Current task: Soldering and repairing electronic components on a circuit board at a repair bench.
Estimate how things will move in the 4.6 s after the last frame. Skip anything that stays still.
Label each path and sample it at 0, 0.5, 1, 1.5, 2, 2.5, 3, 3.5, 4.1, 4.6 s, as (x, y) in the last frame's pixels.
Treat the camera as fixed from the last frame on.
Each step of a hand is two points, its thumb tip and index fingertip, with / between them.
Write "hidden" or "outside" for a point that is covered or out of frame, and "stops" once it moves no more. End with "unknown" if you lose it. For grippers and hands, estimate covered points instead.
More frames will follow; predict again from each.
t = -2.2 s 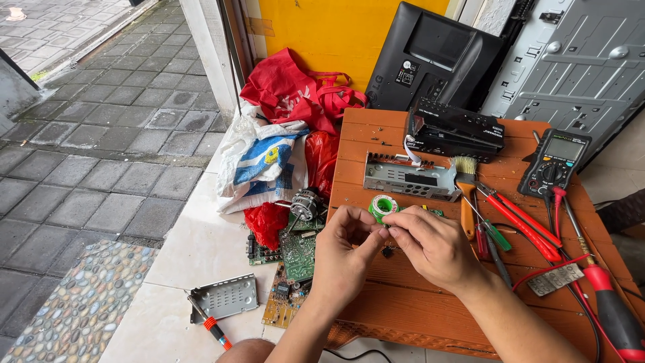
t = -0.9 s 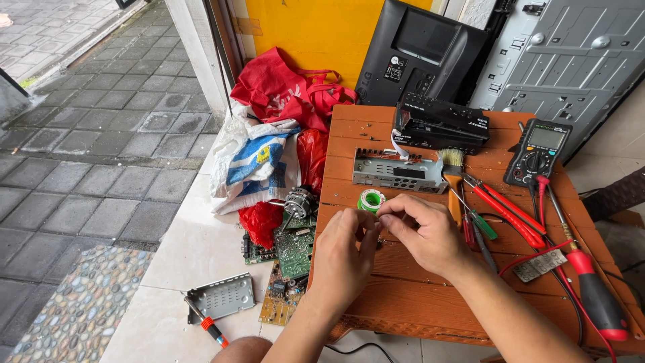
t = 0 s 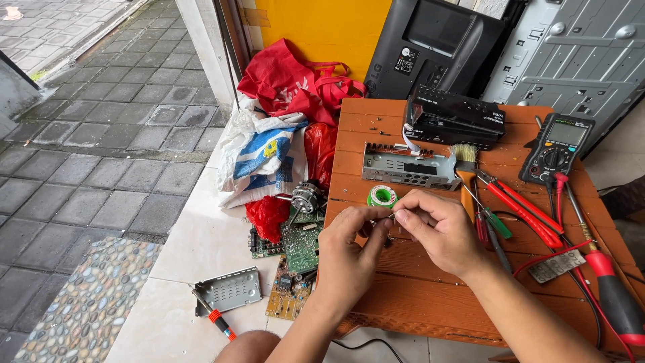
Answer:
small component with thin wire leads: (389, 216) (391, 215) (392, 217) (393, 217) (389, 218) (388, 217) (388, 219) (400, 209) (393, 207) (402, 199)
left hand: (387, 227)/(386, 216) (388, 225)/(388, 216) (389, 224)/(386, 222) (390, 220)/(391, 215) (383, 217)/(383, 217) (382, 218)/(384, 217) (379, 215)/(382, 216) (370, 217)/(368, 214) (379, 227)/(377, 224) (386, 248)/(381, 239)
right hand: (401, 217)/(395, 220) (400, 220)/(394, 226) (399, 223)/(397, 226) (398, 220)/(394, 209) (389, 227)/(390, 211) (396, 216)/(392, 218) (397, 218)/(390, 217) (407, 212)/(408, 210) (401, 208)/(403, 209) (408, 200)/(406, 201)

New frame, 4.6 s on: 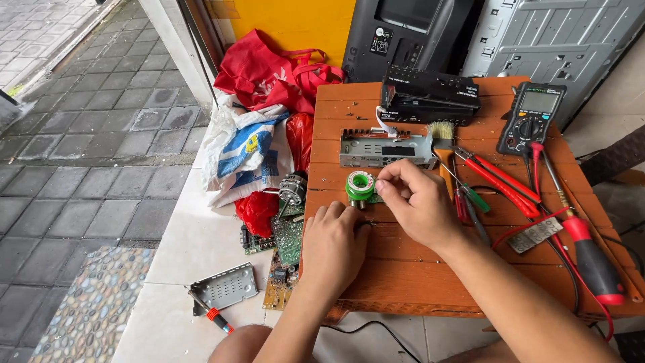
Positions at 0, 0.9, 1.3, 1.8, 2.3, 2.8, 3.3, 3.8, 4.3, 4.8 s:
small component with thin wire leads: (375, 182) (371, 200) (366, 200) (367, 203) (366, 201) (367, 202) (366, 202) (366, 201) (368, 205) (367, 210)
small black chip: (364, 219) (363, 205) (360, 203) (361, 204) (360, 203) (360, 203) (360, 203) (360, 202) (360, 206) (359, 210)
left hand: (368, 231)/(361, 223) (367, 211)/(359, 207) (361, 206)/(357, 185) (362, 207)/(361, 194) (360, 210)/(358, 199) (362, 211)/(356, 197) (362, 211)/(356, 197) (362, 212)/(360, 203) (361, 216)/(361, 211) (362, 219)/(363, 212)
right hand: (381, 182)/(379, 183) (380, 196)/(375, 195) (376, 199)/(371, 198) (375, 201)/(371, 200) (378, 202)/(373, 199) (378, 204)/(373, 206) (375, 204)/(372, 206) (375, 203)/(372, 199) (378, 209)/(372, 205) (372, 212)/(368, 208)

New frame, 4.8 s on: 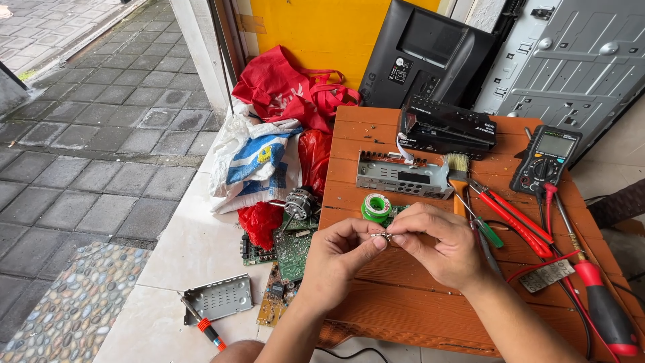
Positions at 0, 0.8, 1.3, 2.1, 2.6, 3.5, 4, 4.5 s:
right hand: (393, 239)/(390, 234) (393, 241)/(392, 235) (397, 246)/(395, 245) (399, 236)/(403, 230) (392, 240)/(395, 237) (397, 248)/(393, 250) (404, 239)/(399, 233) (392, 244)/(395, 237)

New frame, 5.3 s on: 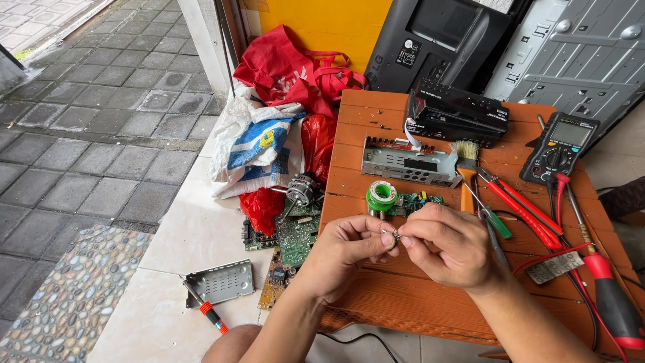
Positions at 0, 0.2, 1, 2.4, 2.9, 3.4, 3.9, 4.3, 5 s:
small component with thin wire leads: (397, 236) (398, 237) (398, 233) (401, 237) (399, 229) (396, 222) (394, 215) (390, 216) hidden
small black chip: (389, 233) (390, 234) (389, 230) (393, 237) (392, 230) (391, 223) (390, 217) (386, 217) hidden
left hand: (387, 240)/(391, 235) (389, 242)/(392, 236) (390, 243)/(390, 234) (393, 246)/(393, 237) (386, 240)/(388, 223) (387, 242)/(393, 224) (390, 229)/(388, 224) (383, 228)/(383, 227) (377, 225)/(371, 226)
right hand: (407, 236)/(405, 234) (406, 238)/(406, 234) (405, 238)/(404, 234) (412, 242)/(408, 238) (390, 242)/(398, 228) (397, 219)/(398, 213) (400, 215)/(404, 208) (395, 221)/(394, 217) (394, 219)/(399, 219)

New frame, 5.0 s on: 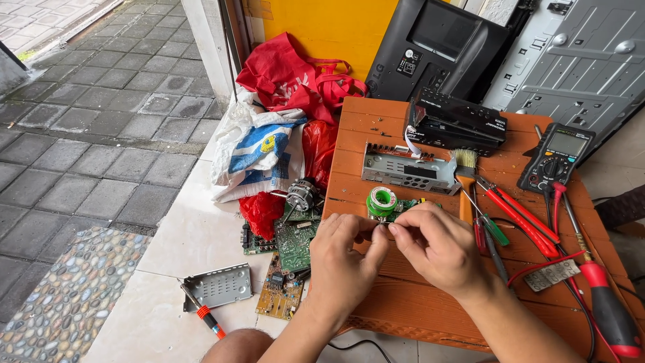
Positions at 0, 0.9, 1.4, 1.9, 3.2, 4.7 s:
small component with thin wire leads: hidden (390, 227) (391, 226) (386, 229) (394, 242) (390, 259)
small black chip: hidden (385, 222) (388, 223) (384, 228) (389, 243) (387, 260)
red multimeter lead with grey probe: (516, 274) (516, 274) (516, 274) outside outside (541, 356)
left hand: (379, 230)/(373, 231) (381, 232)/(377, 229) (383, 232)/(384, 227) (377, 233)/(381, 227) (387, 258)/(387, 237) (373, 272)/(378, 264)
right hand: (396, 224)/(401, 224) (419, 220)/(410, 202) (450, 294)/(440, 293) outside outside (490, 244)/(526, 196)

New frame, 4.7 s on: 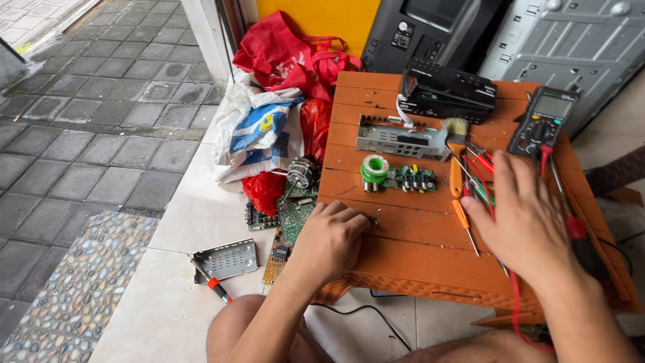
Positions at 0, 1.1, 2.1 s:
red multimeter lead with grey probe: (516, 297) (507, 281) (507, 281)
left hand: (361, 232)/(365, 225) (344, 218)/(341, 214) (343, 218)/(340, 213)
right hand: (470, 200)/(502, 152) (388, 162)/(381, 158) (425, 152)/(418, 148)

